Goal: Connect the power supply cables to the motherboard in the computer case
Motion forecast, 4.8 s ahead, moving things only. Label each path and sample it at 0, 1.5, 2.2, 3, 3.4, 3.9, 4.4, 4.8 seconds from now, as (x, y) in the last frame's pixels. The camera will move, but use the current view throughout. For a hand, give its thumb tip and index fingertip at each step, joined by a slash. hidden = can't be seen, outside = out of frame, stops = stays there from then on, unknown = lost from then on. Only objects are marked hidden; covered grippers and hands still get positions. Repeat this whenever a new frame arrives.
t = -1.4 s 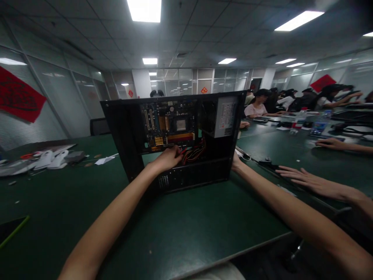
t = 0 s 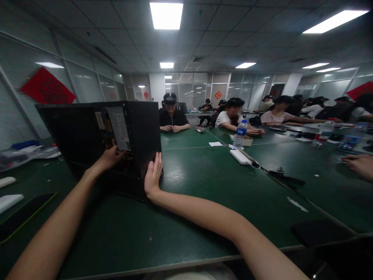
black open computer case: (110, 148) (107, 150) (155, 149) (176, 146) stops
multicolored power cable bundle with black connector: (126, 159) (191, 155) (191, 155) (191, 155) (191, 155) (192, 154) (182, 152) (186, 129)
right hand: (152, 162)/(158, 153) (136, 185)/(127, 178) (197, 178)/(186, 171) (218, 169)/(210, 161) (212, 169)/(205, 163) (186, 166)/(188, 168) (175, 144)/(177, 148) (183, 125)/(179, 128)

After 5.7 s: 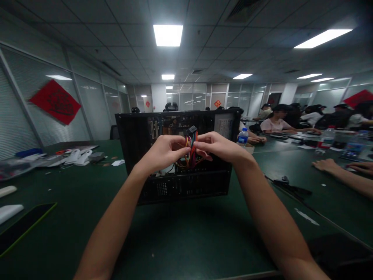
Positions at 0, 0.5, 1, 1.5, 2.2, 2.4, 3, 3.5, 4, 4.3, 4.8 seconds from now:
multicolored power cable bundle with black connector: (192, 146) (192, 151) (194, 149) (193, 148) (192, 152) (192, 157) (190, 158) (191, 159) (192, 154) (188, 156) (184, 161)
left hand: (194, 151)/(193, 151) (187, 146)/(184, 145) (189, 146)/(187, 136) (186, 145)/(187, 129) (184, 152)/(188, 130) (186, 158)/(190, 138) (183, 152)/(190, 136) (182, 152)/(188, 139) (183, 153)/(187, 136) (180, 148)/(182, 145) (176, 158)/(179, 158)
right hand: (192, 146)/(191, 152) (187, 138)/(196, 150) (192, 132)/(204, 146) (190, 135)/(197, 146) (183, 148)/(182, 149) (184, 153)/(181, 154) (184, 150)/(181, 150) (183, 153)/(179, 152) (195, 144)/(185, 138) (191, 147)/(185, 144) (192, 157)/(190, 157)

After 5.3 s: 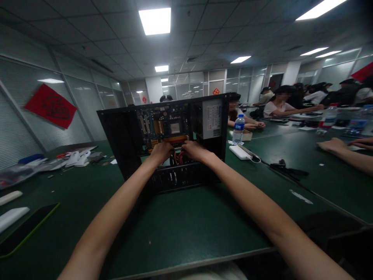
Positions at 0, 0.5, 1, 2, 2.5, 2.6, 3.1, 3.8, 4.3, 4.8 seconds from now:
left hand: (172, 152)/(175, 152) (171, 152)/(175, 152) (172, 151)/(172, 152) (172, 151)/(173, 152) (174, 149)/(174, 151) (173, 150)/(175, 151) (174, 150)/(174, 153) (173, 150)/(174, 153) (152, 179)/(155, 172) (135, 178)/(119, 163)
right hand: (185, 152)/(184, 152) (185, 153)/(183, 152) (180, 150)/(179, 149) (178, 150)/(176, 148) unknown

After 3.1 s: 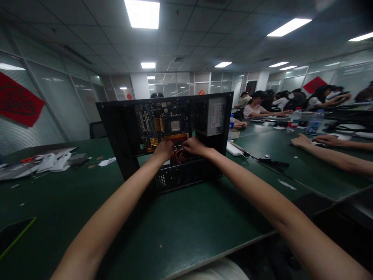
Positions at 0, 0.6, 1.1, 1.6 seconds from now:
left hand: (173, 148)/(173, 151) (172, 148)/(173, 151) (154, 179)/(157, 172) (135, 180)/(116, 164)
right hand: (184, 147)/(181, 148) (184, 146)/(182, 149) (248, 143)/(240, 144) (219, 145)/(214, 149)

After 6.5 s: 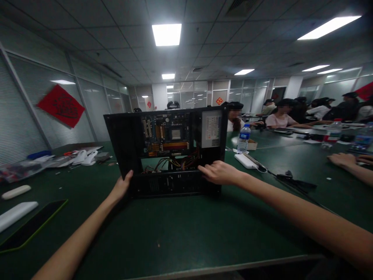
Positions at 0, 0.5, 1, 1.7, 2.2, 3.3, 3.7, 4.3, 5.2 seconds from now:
black open computer case: (169, 153) (185, 152) (182, 151) stops
multicolored power cable bundle with black connector: (186, 162) (186, 162) (194, 160) (195, 149) (196, 144) (190, 151) (191, 151) (186, 157) (181, 164)
left hand: (133, 169)/(135, 170) (146, 170)/(148, 176) (154, 171)/(155, 168) (184, 154)/(182, 150) (185, 140)/(183, 129) (183, 151)/(184, 133) (182, 153)/(188, 129) (181, 153)/(191, 130) (185, 156)/(191, 136)
right hand: (205, 175)/(199, 168) (207, 168)/(205, 165) (192, 172)/(193, 170) (184, 140)/(187, 149) (179, 147)/(180, 144) (185, 138)/(179, 130) (183, 140)/(178, 133) (184, 143)/(177, 135) (181, 151)/(172, 137)

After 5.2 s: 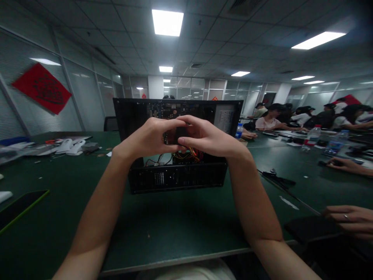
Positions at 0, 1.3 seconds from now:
multicolored power cable bundle with black connector: (185, 148) (192, 142)
left hand: (182, 149)/(189, 129) (182, 141)/(187, 119)
right hand: (178, 142)/(170, 128) (180, 136)/(173, 111)

